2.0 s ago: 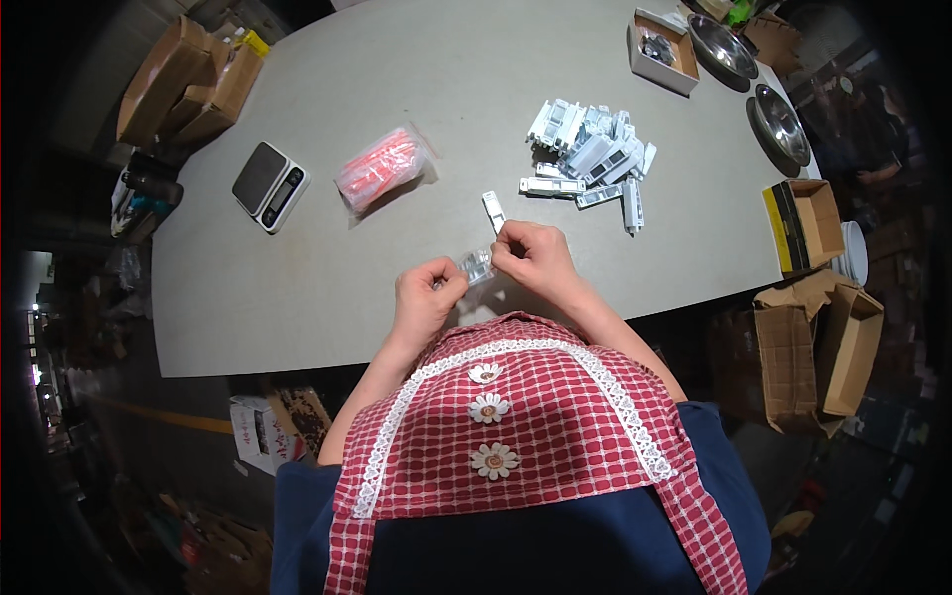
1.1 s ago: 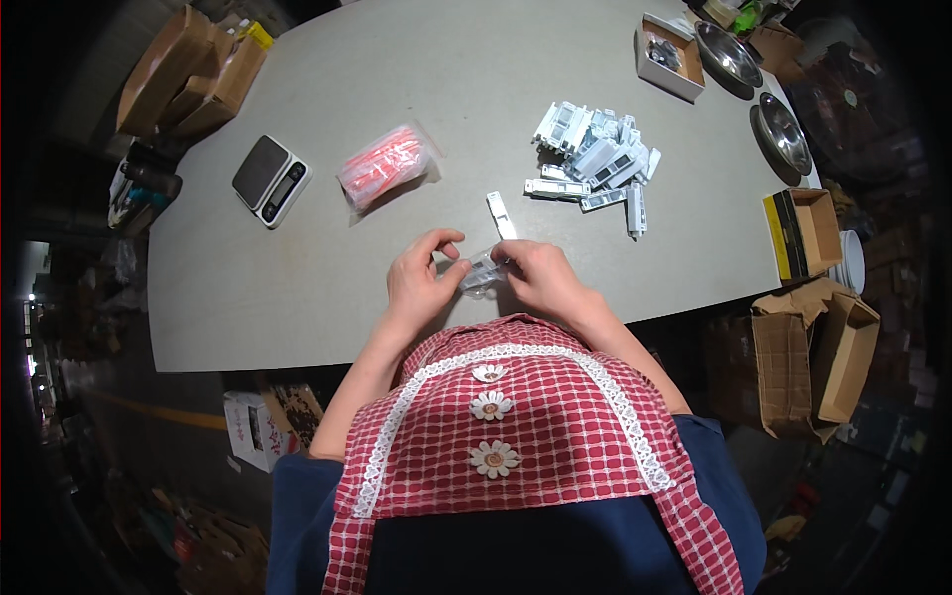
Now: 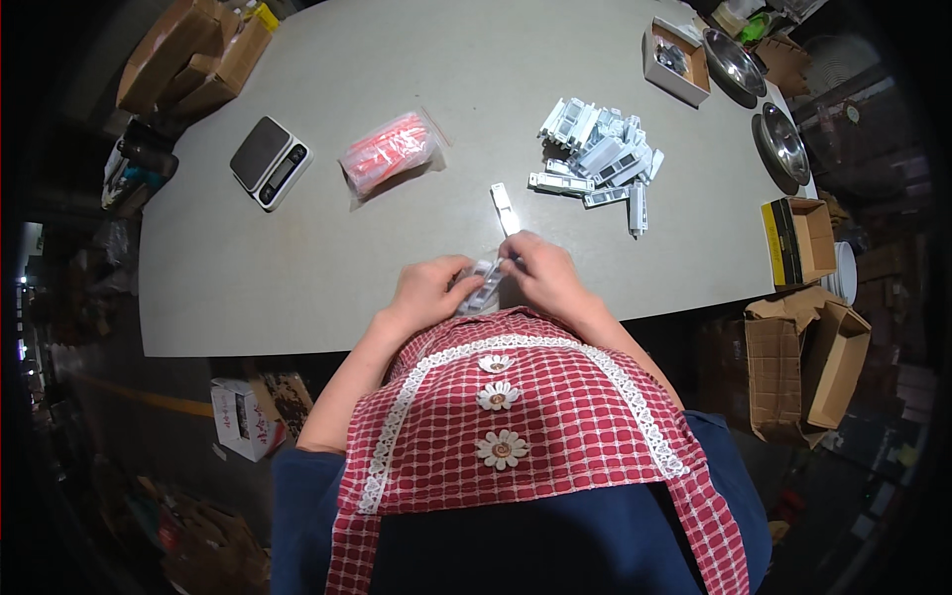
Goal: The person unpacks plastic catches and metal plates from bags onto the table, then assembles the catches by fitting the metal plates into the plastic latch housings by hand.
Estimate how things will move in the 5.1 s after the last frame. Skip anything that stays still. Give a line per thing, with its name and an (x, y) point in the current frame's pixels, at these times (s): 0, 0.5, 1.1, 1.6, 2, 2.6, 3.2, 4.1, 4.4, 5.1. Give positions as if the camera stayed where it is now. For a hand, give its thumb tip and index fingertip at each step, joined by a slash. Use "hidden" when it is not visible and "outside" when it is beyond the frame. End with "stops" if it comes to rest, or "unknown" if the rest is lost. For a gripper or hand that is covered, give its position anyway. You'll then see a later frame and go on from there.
small clear zip bag: (478, 293) (476, 257) (455, 295) (473, 302) (455, 310) (452, 304) (458, 304) stops
white plastic magnetic catch: (506, 210) (506, 210) (506, 210) (506, 210) (506, 210) (506, 210) (502, 203) (492, 205) (480, 191) (494, 195)
white plastic magnetic catch: (486, 287) (477, 248) (503, 273) (486, 293) (485, 284) (484, 239) (484, 223) (483, 217) (473, 208) (487, 206)
white plastic magnetic catch: (474, 280) (469, 231) (488, 274) (474, 291) (446, 296) (433, 295) (438, 295) (445, 290) stops
left hand: (475, 283)/(473, 271) (460, 260)/(460, 258) (457, 281)/(418, 263) (481, 293)/(473, 290) (454, 297)/(452, 295) (441, 285)/(433, 285) (446, 287)/(436, 288) (449, 279)/(442, 276) stops
right hand: (510, 265)/(510, 256) (508, 247)/(506, 250) (510, 251)/(512, 247) (489, 280)/(490, 272) (503, 262)/(499, 255) (510, 246)/(502, 236) (489, 242)/(511, 232) (501, 247)/(505, 211) (483, 231)/(482, 195) (493, 217)/(501, 186)

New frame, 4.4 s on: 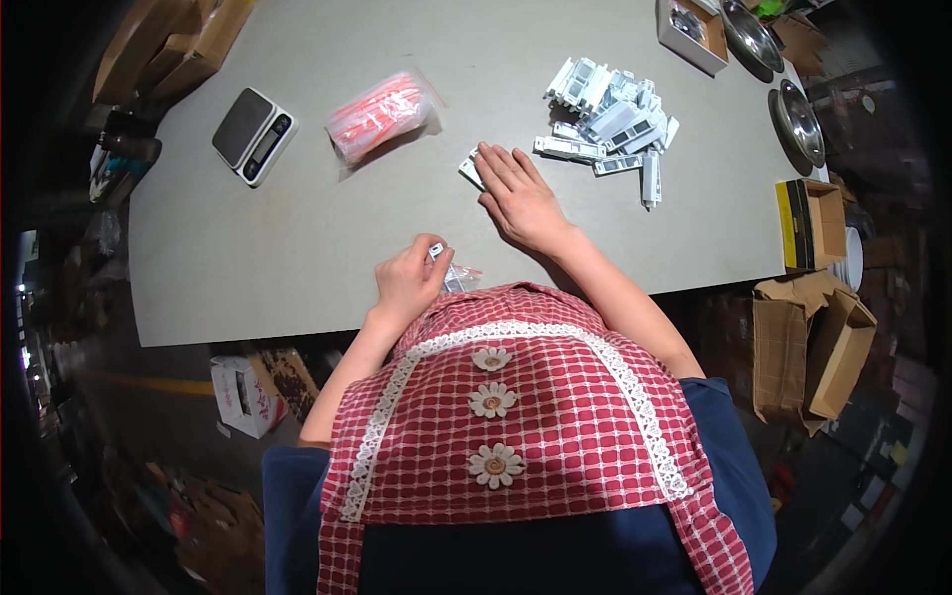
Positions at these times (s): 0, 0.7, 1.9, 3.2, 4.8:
white plastic magnetic catch: (479, 156) (494, 160) (527, 185) (530, 269) (518, 228)
white plastic magnetic catch: (472, 174) (487, 172) (509, 193) (501, 278) (481, 233)
left hand: (449, 252)/(440, 247) (449, 251)/(438, 247) (436, 218)/(428, 197) (495, 272)/(505, 267) (501, 256)/(507, 225)
right hand: (483, 198)/(481, 160) (494, 183)/(503, 150) (539, 172)/(504, 190) (522, 263)/(513, 264) (519, 268)/(515, 227)

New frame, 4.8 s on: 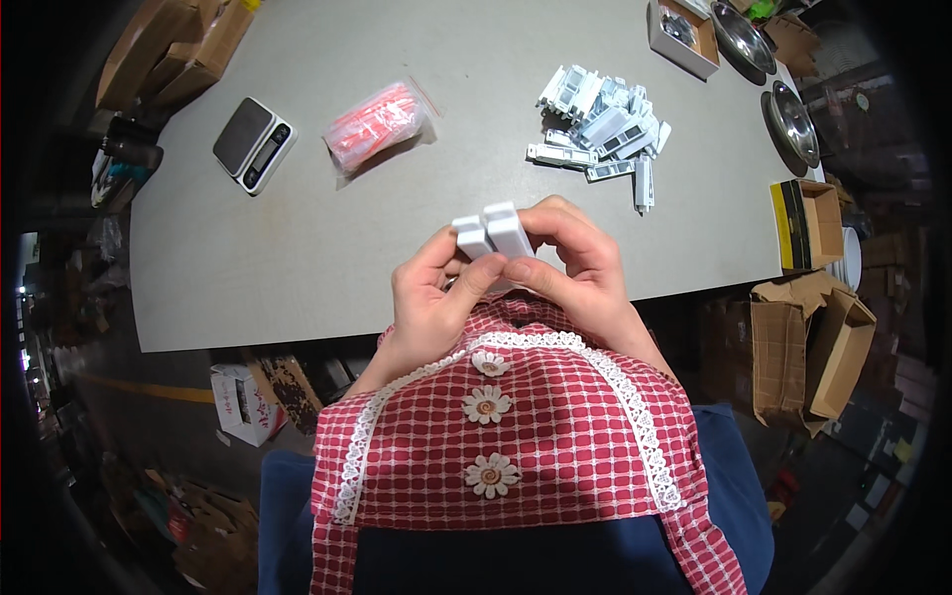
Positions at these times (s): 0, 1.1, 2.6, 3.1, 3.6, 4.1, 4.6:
white plastic magnetic catch: (507, 231) (519, 225) (525, 236) (523, 258) (518, 257) (529, 254) (538, 256)
white plastic magnetic catch: (473, 238) (492, 235) (480, 247) (491, 262) (486, 261) (476, 261) (450, 284)
left hand: (492, 260)/(498, 230) (500, 259)/(489, 247) (479, 241)/(506, 242) (493, 261)/(514, 238) (484, 258)/(513, 244) (461, 245)/(498, 269) (416, 271)/(453, 316)
right hand: (509, 271)/(505, 231) (522, 248)/(519, 222) (526, 227)/(504, 225) (518, 243)/(505, 227) (515, 259)/(496, 225) (546, 246)/(488, 232) (546, 252)/(506, 259)

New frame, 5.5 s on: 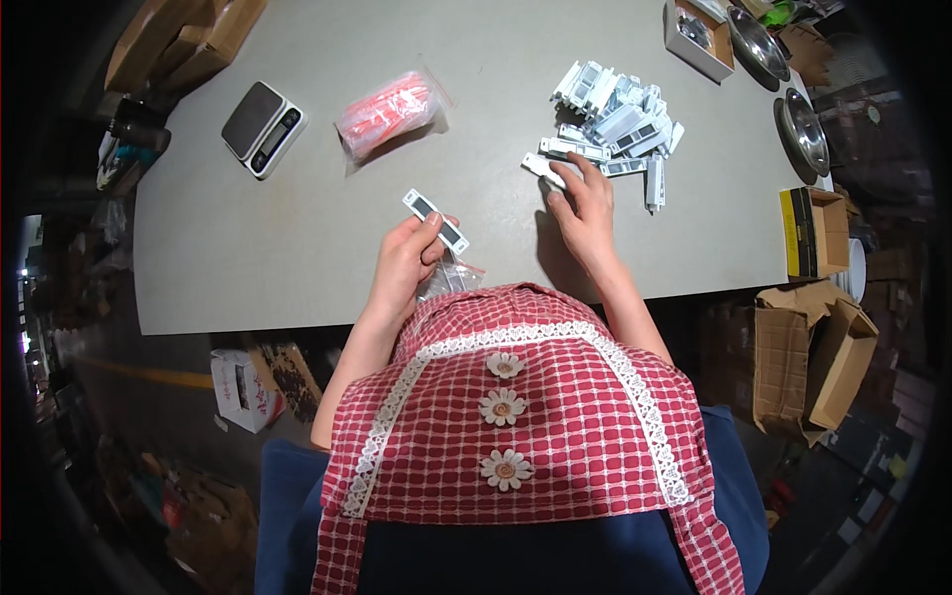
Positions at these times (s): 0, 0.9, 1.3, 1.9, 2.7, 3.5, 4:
small clear zip bag: (457, 277) (455, 279) (457, 278) (442, 228) (472, 252) stops
white plastic magnetic catch: (436, 222) (487, 243) (480, 266) (469, 226) (477, 215) (465, 235) (466, 235)
white plastic magnetic catch: (451, 275) (449, 266) (461, 271) (443, 230) (483, 256) (481, 265) (487, 267)
left hand: (438, 212)/(459, 228) (431, 267)/(426, 258) (444, 261)/(442, 261) (442, 205)/(433, 191) (468, 221)/(484, 233) (442, 209)/(488, 222) (466, 229)/(484, 221)
right hand: (551, 191)/(555, 164) (493, 243)/(496, 240) (483, 257)/(492, 258) (480, 212)/(476, 222) (482, 190)/(474, 189) (495, 235)/(477, 208) (482, 259)/(478, 196)

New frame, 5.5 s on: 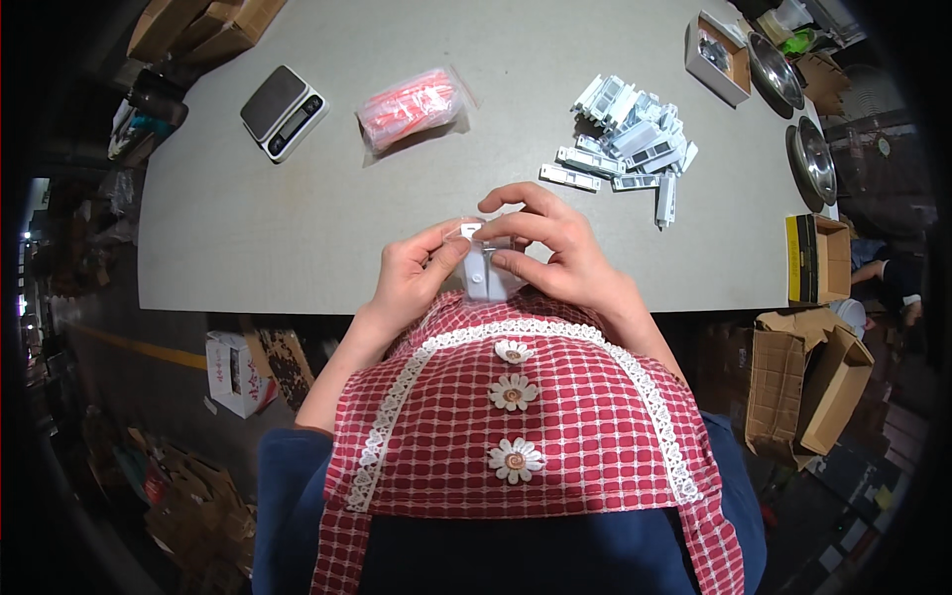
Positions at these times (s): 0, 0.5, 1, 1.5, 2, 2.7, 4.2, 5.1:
small clear zip bag: (485, 263) (486, 241) (472, 258) (481, 223) (471, 226) (450, 230) (290, 177) (313, 222)
white plastic magnetic catch: (474, 263) (481, 238) (468, 258) (475, 220) (460, 222) (441, 226) (284, 173) (306, 221)
white plastic magnetic catch: (500, 272) (498, 243) (494, 236) (490, 228) (477, 230) (460, 233) (290, 182) (317, 225)
small metal plate: hidden hidden (426, 266) (432, 247) (438, 227) (398, 225) (362, 199) (364, 198)
left hand: (465, 245)/(477, 223) (473, 243)/(478, 219) (460, 246)/(469, 238) (464, 206)/(462, 201) (465, 215)/(462, 213) (425, 209)/(423, 208) (373, 198)/(359, 172) (336, 224)/(310, 200)
right hand: (500, 260)/(489, 238) (504, 246)/(496, 226) (486, 255)/(483, 245) (492, 214)/(495, 199) (482, 222)/(488, 214) (487, 241)/(490, 228) (501, 225)/(497, 213) (525, 208)/(531, 201)

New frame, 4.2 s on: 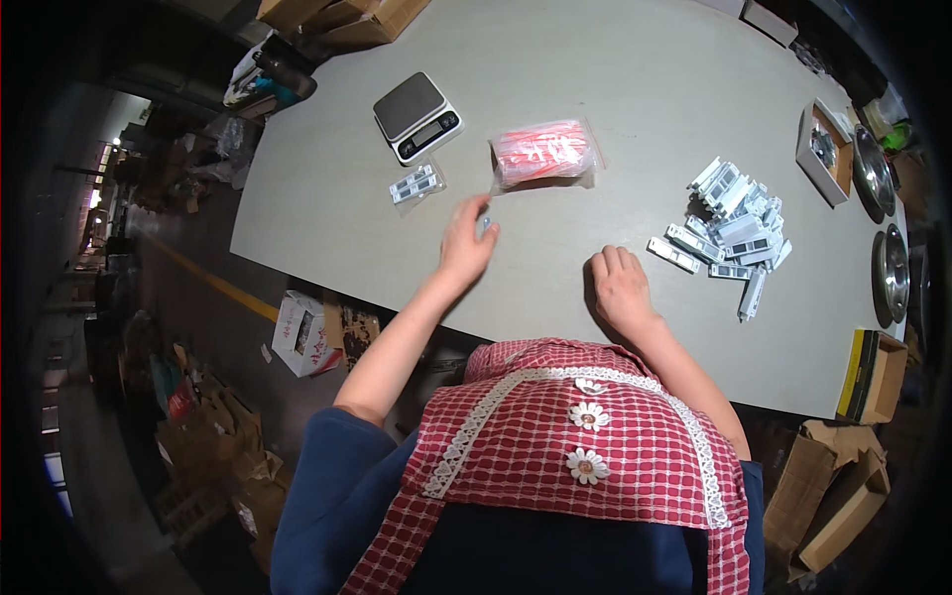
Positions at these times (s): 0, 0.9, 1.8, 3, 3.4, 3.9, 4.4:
small clear zip bag: (416, 186) (432, 235) (557, 290) (558, 304) (564, 296) (550, 305) (552, 304)
white plastic magnetic catch: (412, 180) (426, 232) hidden hidden hidden hidden hidden
white plastic magnetic catch: (416, 190) (435, 238) hidden hidden hidden hidden hidden
left hand: (492, 226)/(483, 199) (452, 241)/(431, 212) (556, 299)/(557, 262) (559, 283)/(560, 302) (561, 297)/(569, 310) (549, 290)/(556, 302) (547, 287)/(553, 301)
right hand: (602, 281)/(600, 270) (626, 271)/(632, 265) (580, 274)/(583, 282) (558, 296)/(568, 299) (574, 297)/(577, 304) (547, 307)/(561, 313) (555, 299)/(564, 304)

